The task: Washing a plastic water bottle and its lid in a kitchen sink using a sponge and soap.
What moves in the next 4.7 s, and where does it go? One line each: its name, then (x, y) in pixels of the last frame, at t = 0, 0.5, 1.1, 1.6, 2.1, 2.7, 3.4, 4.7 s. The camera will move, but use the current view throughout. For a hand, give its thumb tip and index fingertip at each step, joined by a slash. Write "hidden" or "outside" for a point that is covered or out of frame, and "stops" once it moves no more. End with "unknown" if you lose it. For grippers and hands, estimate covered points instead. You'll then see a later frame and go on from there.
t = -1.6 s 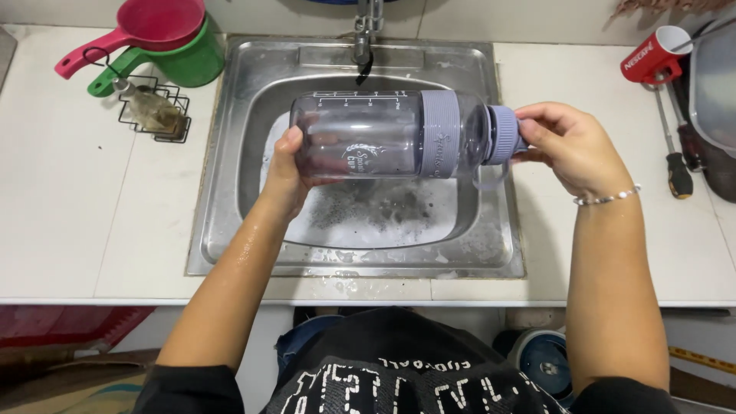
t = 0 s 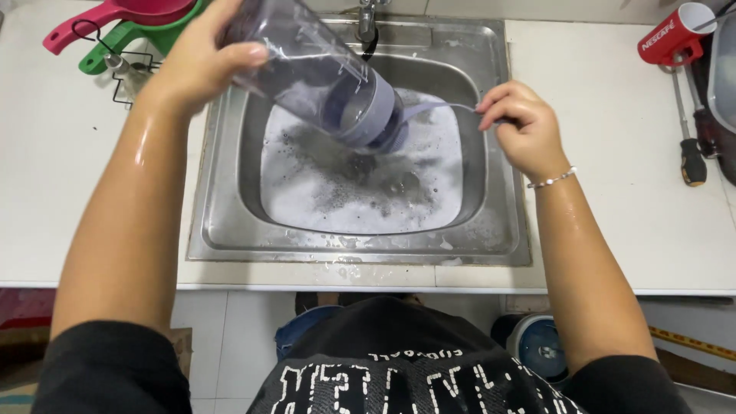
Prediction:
clear purple plastic water bottle: (313, 71) (345, 56) (394, 33) (352, 120) (340, 150) (362, 163) (365, 173) (376, 193)
small purple tethered bottle cap: (501, 118) (487, 123) (482, 139) (472, 154) (465, 142) (509, 116) (478, 149) (489, 186)
right hand: (508, 123)/(491, 126) (490, 135)/(470, 135) (478, 150)/(463, 147) (467, 163)/(463, 151) (465, 155)/(470, 126) (500, 168)/(494, 144) (478, 165)/(480, 128) (491, 187)/(496, 170)

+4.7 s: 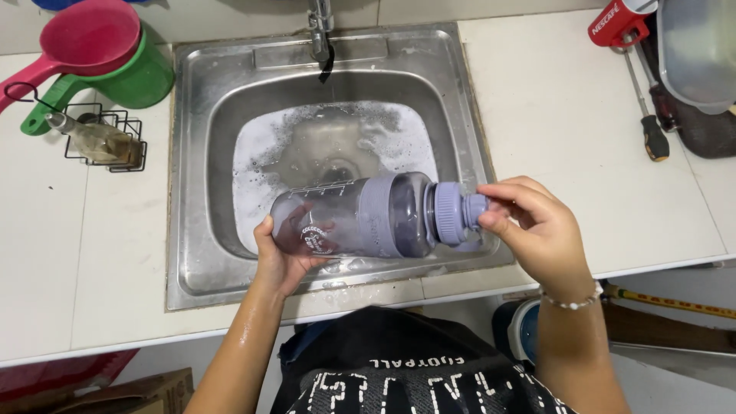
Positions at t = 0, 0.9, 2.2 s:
clear purple plastic water bottle: (368, 217) (387, 228) (666, 189)
small purple tethered bottle cap: (480, 210) (494, 218) (709, 148)
left hand: (266, 213)/(313, 204) (287, 223)/(334, 214) (341, 253)/(336, 225)
right hand: (482, 212)/(484, 194) (484, 208)/(479, 191) (681, 171)/outside

